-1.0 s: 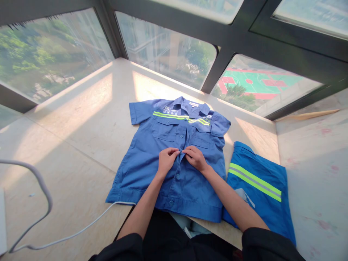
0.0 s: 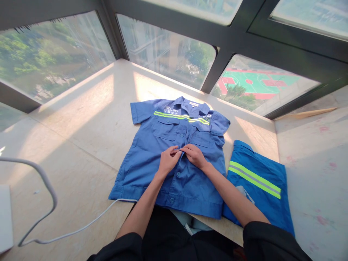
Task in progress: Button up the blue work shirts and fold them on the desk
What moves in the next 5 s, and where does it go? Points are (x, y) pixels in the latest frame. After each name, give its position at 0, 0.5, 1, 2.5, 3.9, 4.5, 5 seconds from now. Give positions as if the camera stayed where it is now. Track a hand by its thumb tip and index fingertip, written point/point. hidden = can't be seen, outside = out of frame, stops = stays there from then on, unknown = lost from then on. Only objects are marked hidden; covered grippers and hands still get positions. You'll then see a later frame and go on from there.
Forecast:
left hand: (181, 153)/(180, 147) (180, 156)/(180, 145) (179, 155)/(180, 148) (175, 155)/(175, 152) (175, 170)/(168, 161) (189, 141)/(187, 130) (189, 139)/(184, 127)
right hand: (185, 151)/(179, 150) (184, 152)/(180, 153) (186, 150)/(179, 152) (183, 153)/(184, 156) (201, 156)/(200, 145) (215, 132)/(215, 129) (243, 130)/(246, 127)

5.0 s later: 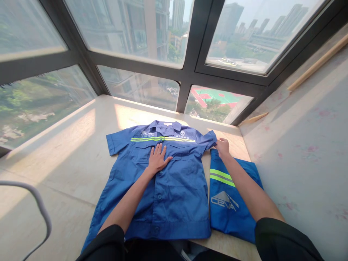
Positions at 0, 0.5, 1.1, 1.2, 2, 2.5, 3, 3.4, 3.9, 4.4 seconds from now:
left hand: (170, 157)/(165, 146) (164, 171)/(156, 161) (156, 158)/(158, 154) (159, 155)/(160, 151) (158, 147)/(158, 142) (161, 136)/(164, 136) (162, 135)/(163, 129) (163, 153)/(162, 148) (163, 154)/(162, 148) (161, 157)/(162, 156)
right hand: (215, 140)/(217, 136) (190, 153)/(193, 144) (174, 155)/(167, 148) (169, 153)/(161, 149) (165, 156)/(160, 155) (168, 155)/(165, 157) (170, 154)/(166, 156) (170, 154)/(167, 154) (170, 146)/(169, 147) (165, 154)/(165, 156)

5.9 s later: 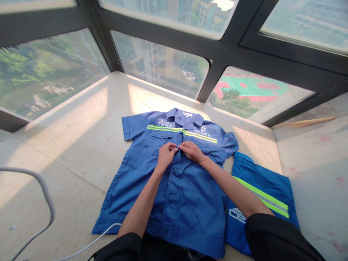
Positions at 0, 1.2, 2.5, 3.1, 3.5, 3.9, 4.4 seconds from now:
left hand: (177, 149)/(177, 147) (176, 153)/(177, 147) (176, 151)/(176, 147) (175, 150)/(175, 152) (181, 162)/(179, 152) (182, 169)/(175, 152) (174, 170)/(170, 156)
right hand: (182, 149)/(176, 148) (183, 147)/(177, 150) (179, 150)/(180, 153) (180, 149)/(181, 152) (182, 150)/(181, 145) (189, 162)/(190, 148) (188, 164)/(188, 151)

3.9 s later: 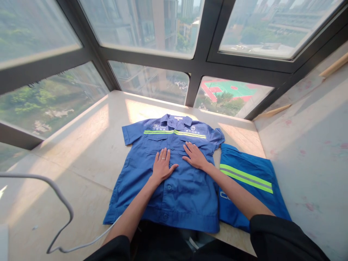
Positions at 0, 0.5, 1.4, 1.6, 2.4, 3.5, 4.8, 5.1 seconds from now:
left hand: (177, 164)/(170, 150) (170, 165)/(166, 154) (169, 137)/(171, 135) (169, 137)/(171, 137) (172, 135)/(171, 135) (174, 138)/(173, 133) (171, 135)/(172, 134) (171, 136)/(172, 135)
right hand: (183, 158)/(183, 146) (182, 160)/(182, 149) (180, 139)/(174, 133) (176, 136)/(169, 134) stops

